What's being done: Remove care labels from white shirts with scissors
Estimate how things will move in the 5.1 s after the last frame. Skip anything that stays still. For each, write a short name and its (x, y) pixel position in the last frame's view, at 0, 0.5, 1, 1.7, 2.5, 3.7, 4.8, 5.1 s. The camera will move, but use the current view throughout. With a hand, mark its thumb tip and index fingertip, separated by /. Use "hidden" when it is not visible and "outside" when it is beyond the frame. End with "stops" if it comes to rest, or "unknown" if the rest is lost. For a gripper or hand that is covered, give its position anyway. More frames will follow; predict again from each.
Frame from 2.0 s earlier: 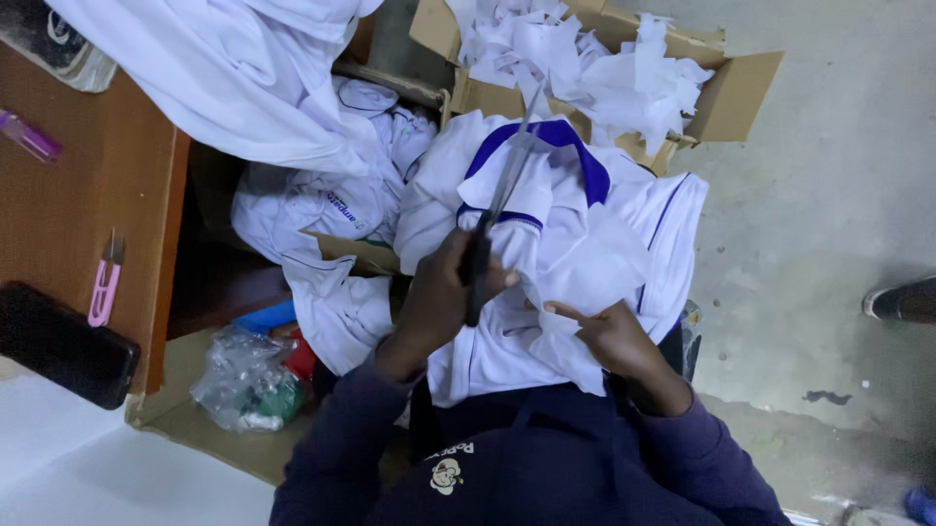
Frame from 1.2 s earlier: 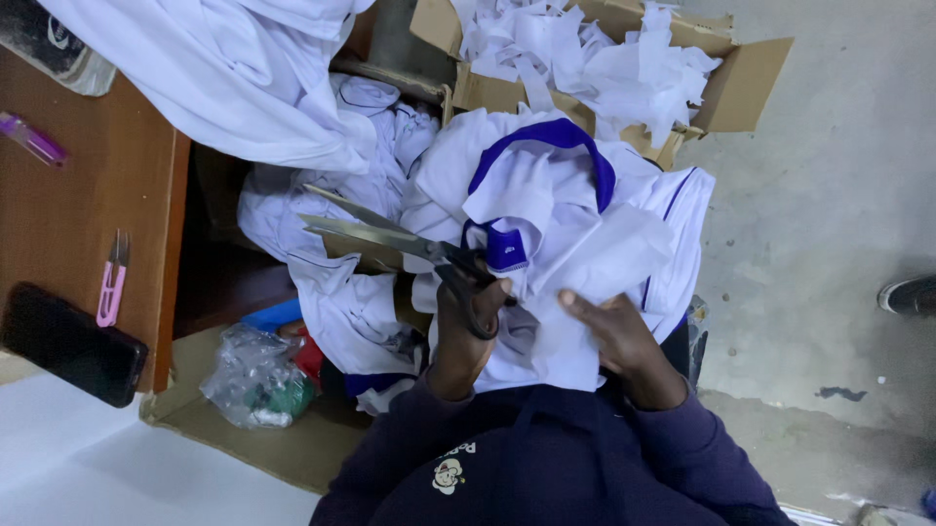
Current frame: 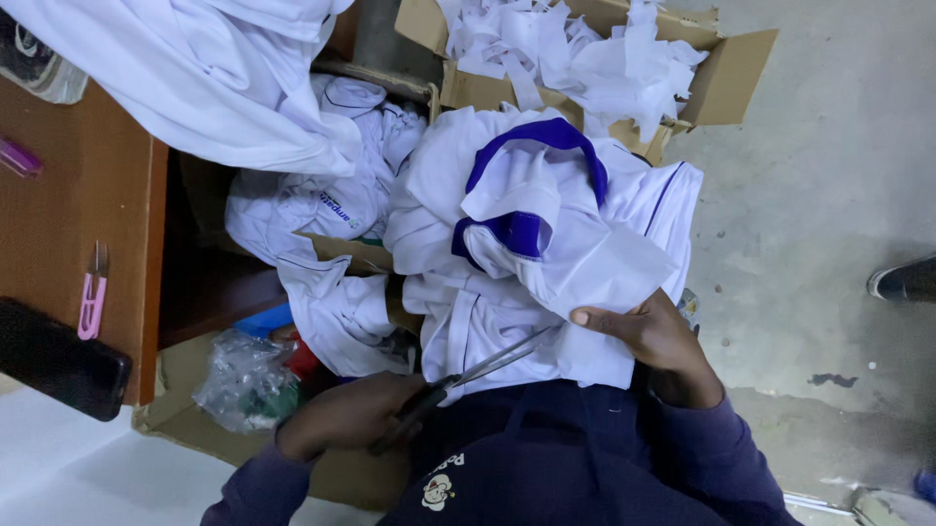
large black-handled scissors: (453, 383) (488, 348) (503, 336) (507, 300) (464, 351) (557, 197) (495, 354) (502, 336)
white polo shirt with blue collar: (519, 226) (515, 231) (516, 229) (514, 218) (514, 225) (520, 207) stops
white backing scrap: (607, 300) (583, 320) (581, 323) (575, 335) (596, 335) (593, 343) (601, 330) (604, 326)
left hand: (418, 431)/(420, 424) (454, 406)/(453, 380) (467, 383)/(463, 375) (454, 321)/(441, 323) (432, 397)/(426, 390) (566, 265)/(548, 247) (478, 416)/(475, 400) (484, 403)/(476, 384)
right hand: (574, 323)/(575, 275) (545, 351)/(547, 342) (530, 362)/(526, 354) (554, 330)/(551, 296) (585, 299)/(585, 283) (629, 291)/(620, 264) (585, 265)/(581, 264) (599, 255)/(593, 257)

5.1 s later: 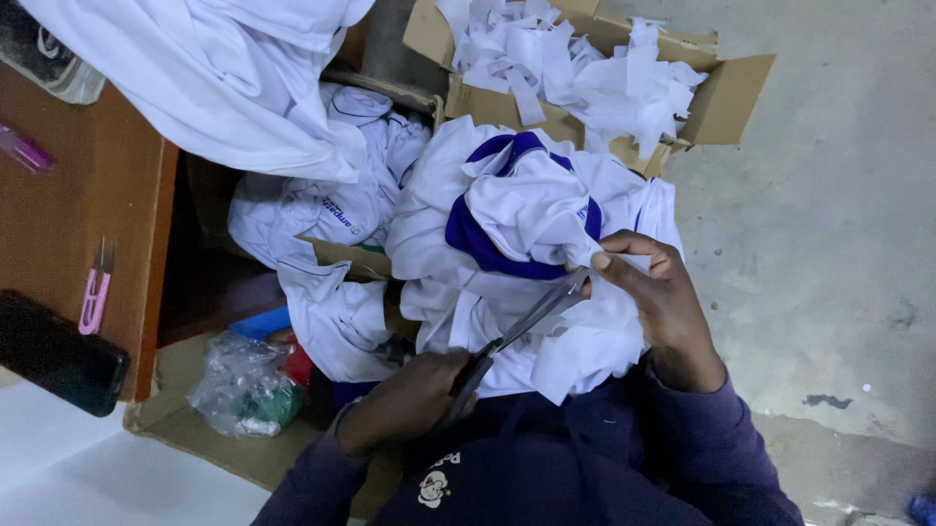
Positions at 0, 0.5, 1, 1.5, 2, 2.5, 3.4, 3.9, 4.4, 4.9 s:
large black-handled scissors: (497, 345) (511, 341) (542, 321) (546, 247) (411, 195) (174, 480) (383, 258) (451, 269) (456, 303) (314, 258)
white polo shirt with blue collar: (515, 219) (519, 220) (521, 225) (517, 223) (470, 231) (321, 403) (338, 322) stops
white polo shirt with blue collar: hidden hidden hidden hidden (543, 260) (543, 260) (543, 260) (556, 268) (556, 277) (537, 285)
white backing scrap: (597, 336) (604, 341) (588, 361) (589, 347) (605, 348) (596, 336) (648, 82) (638, 87) hidden hidden
left hand: (478, 411)/(470, 391) (486, 406)/(477, 391) (514, 376)/(506, 365) (535, 313)/(508, 285) (423, 235)/(407, 221) (203, 511)/(188, 501) (403, 306)/(393, 304) (455, 325)/(444, 319) (482, 337)/(464, 324) (377, 303)/(359, 288)
right hand: (595, 267)/(589, 269) (604, 271)/(607, 276) (572, 301)/(570, 310) (583, 298)/(581, 300) (604, 298)/(601, 302) (593, 280)/(593, 289) (720, 65)/(694, 65) (659, 206)/(662, 194) (665, 256)/(670, 217) (643, 259)/(647, 257)

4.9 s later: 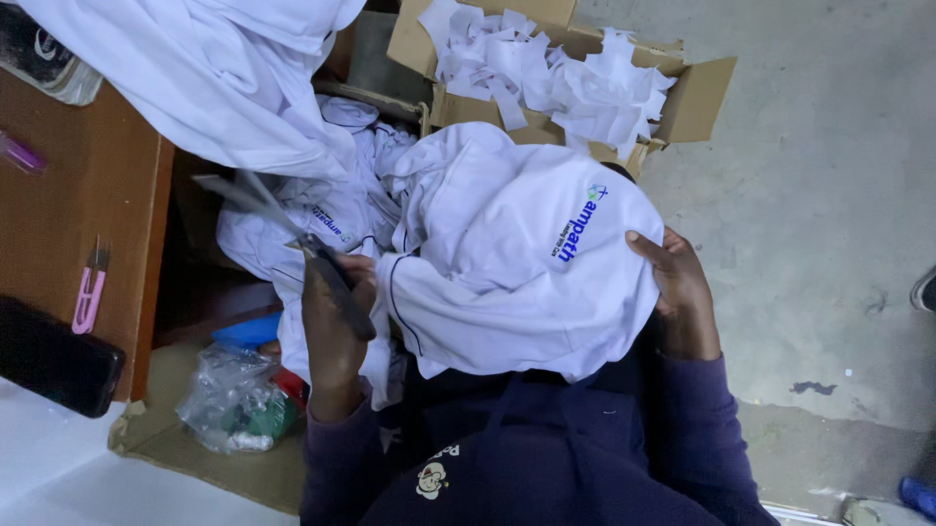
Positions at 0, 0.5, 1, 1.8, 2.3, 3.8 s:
large black-handled scissors: (310, 245) (425, 255) (409, 266) (440, 216) (437, 218) (485, 210)
white polo shirt with blue collar: (526, 270) (489, 266) (488, 263) (488, 262) (490, 256) (512, 244)
left hand: (373, 289)/(354, 275) (455, 290)/(436, 276) (470, 298)/(436, 277) (510, 310)/(517, 275) (488, 279)/(470, 260) (536, 270)/(528, 255)
right hand: (625, 242)/(629, 242) (498, 325)/(478, 299) (518, 318)/(503, 303) (505, 262)/(498, 263) (516, 280)/(512, 249) (604, 240)/(628, 226)

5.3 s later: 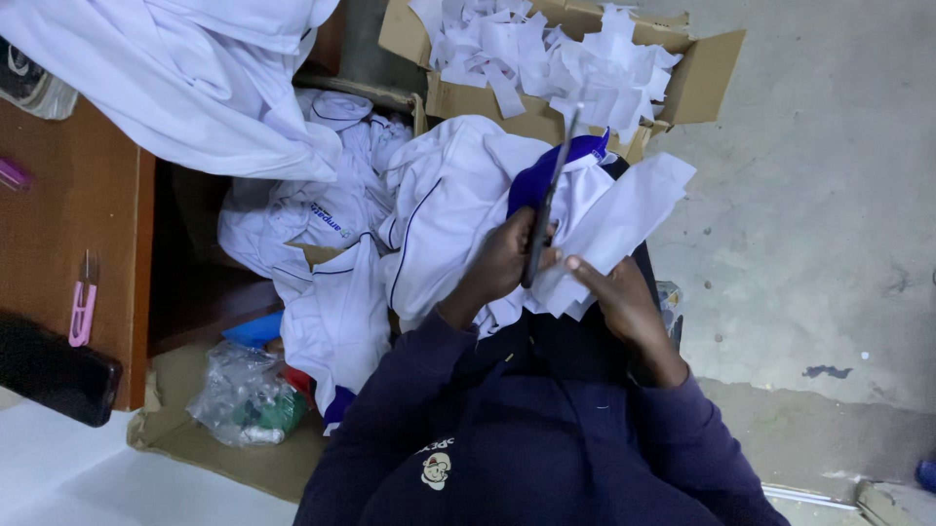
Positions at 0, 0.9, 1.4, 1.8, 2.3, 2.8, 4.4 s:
large black-handled scissors: (546, 205) (496, 354) (517, 341) (534, 321) (543, 301) (533, 248) hidden
white polo shirt with blue collar: (490, 219) (499, 238) (491, 243) (491, 242) (485, 242) (487, 222) hidden
white backing scrap: (614, 226) (616, 252) (615, 259) (614, 277) (607, 283) (594, 276) (604, 47)
left hand: (559, 257)/(550, 233) (476, 418)/(468, 403) (505, 393)/(491, 382) (521, 385)/(515, 369) (535, 345)/(521, 347) (533, 294)/(525, 280) unknown
right hand: (576, 265)/(569, 260) (587, 313)/(592, 274) (578, 335)/(576, 294) (573, 355)/(570, 308) (564, 353)/(562, 350) (569, 342)/(563, 324) (602, 107)/(591, 80)

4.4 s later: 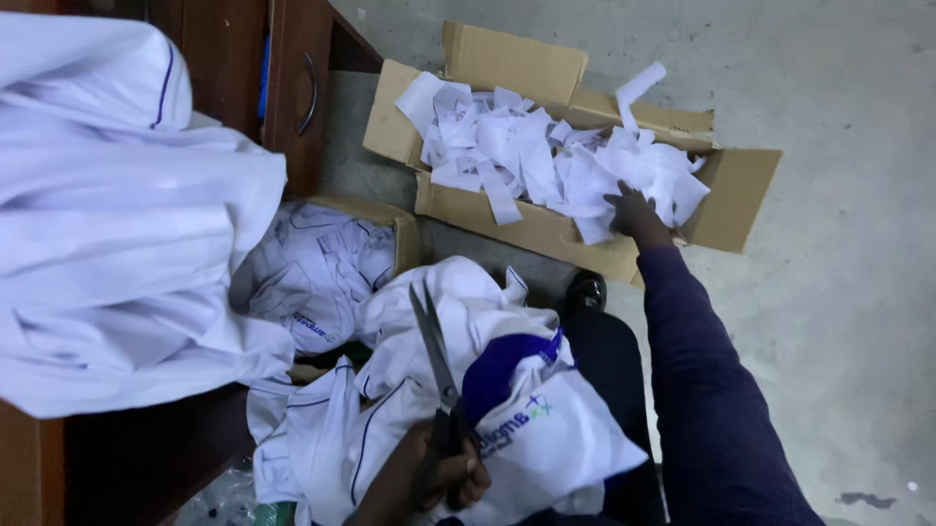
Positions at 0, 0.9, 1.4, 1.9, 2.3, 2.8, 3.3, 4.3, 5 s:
large black-handled scissors: hidden (579, 392) (626, 413) (402, 517) outside outside outside outside outside
white polo shirt with blue collar: hidden (464, 486) (467, 496) outside outside outside outside outside outside
white backing scrap: (607, 183) (612, 338) hidden hidden hidden hidden hidden hidden hidden
white backing scrap: hidden (556, 496) (564, 501) (549, 517) (495, 525) (538, 523) outside outside outside
right hand: (606, 236)/(596, 201) outside outside (636, 471)/(658, 487) outside outside outside outside outside

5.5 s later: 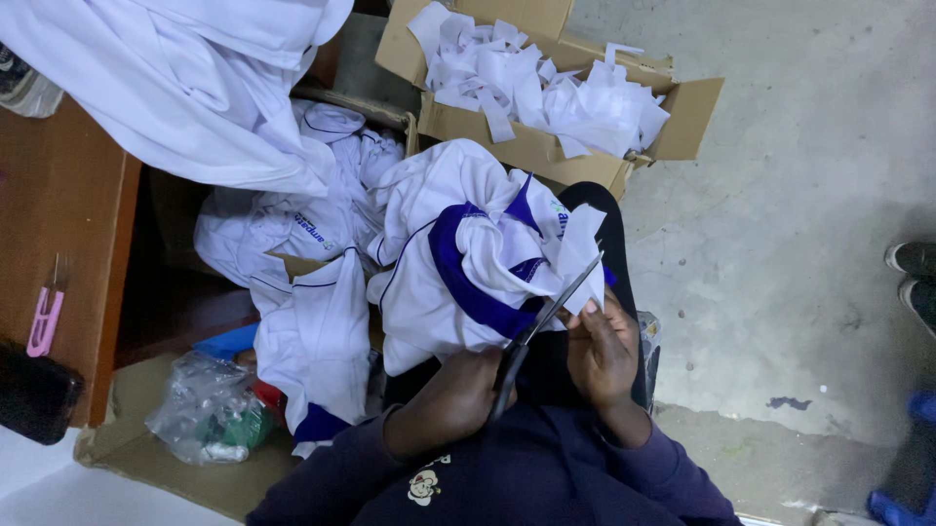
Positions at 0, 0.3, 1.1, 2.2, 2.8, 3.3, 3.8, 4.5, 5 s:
large black-handled scissors: (526, 339) (509, 331) (479, 386) (501, 351) (488, 361) (482, 361) (485, 366) (509, 190) (179, 454)
white polo shirt with blue collar: (465, 278) (466, 272) (477, 287) (469, 287) (466, 288) (461, 288) (459, 283) (481, 285) (310, 382)
white backing scrap: (581, 260) (593, 270) (611, 285) (593, 321) (547, 353) (536, 370) (522, 367) (501, 363) (542, 334)
left hand: (511, 397)/(501, 394) (476, 379)/(474, 371) (461, 444)/(450, 424) (475, 396)/(474, 383) (462, 409)/(442, 391) (456, 399)/(435, 386) (441, 420)/(439, 412) (492, 237)/(472, 209) (224, 459)/(217, 435)
right hand: (590, 312)/(573, 335) (638, 303)/(599, 284) (571, 347)/(573, 343) (526, 376)/(530, 348) (551, 371)/(557, 358) (540, 378)/(545, 376) (515, 378)/(549, 380) (528, 343)/(540, 296) (565, 319)/(554, 290)

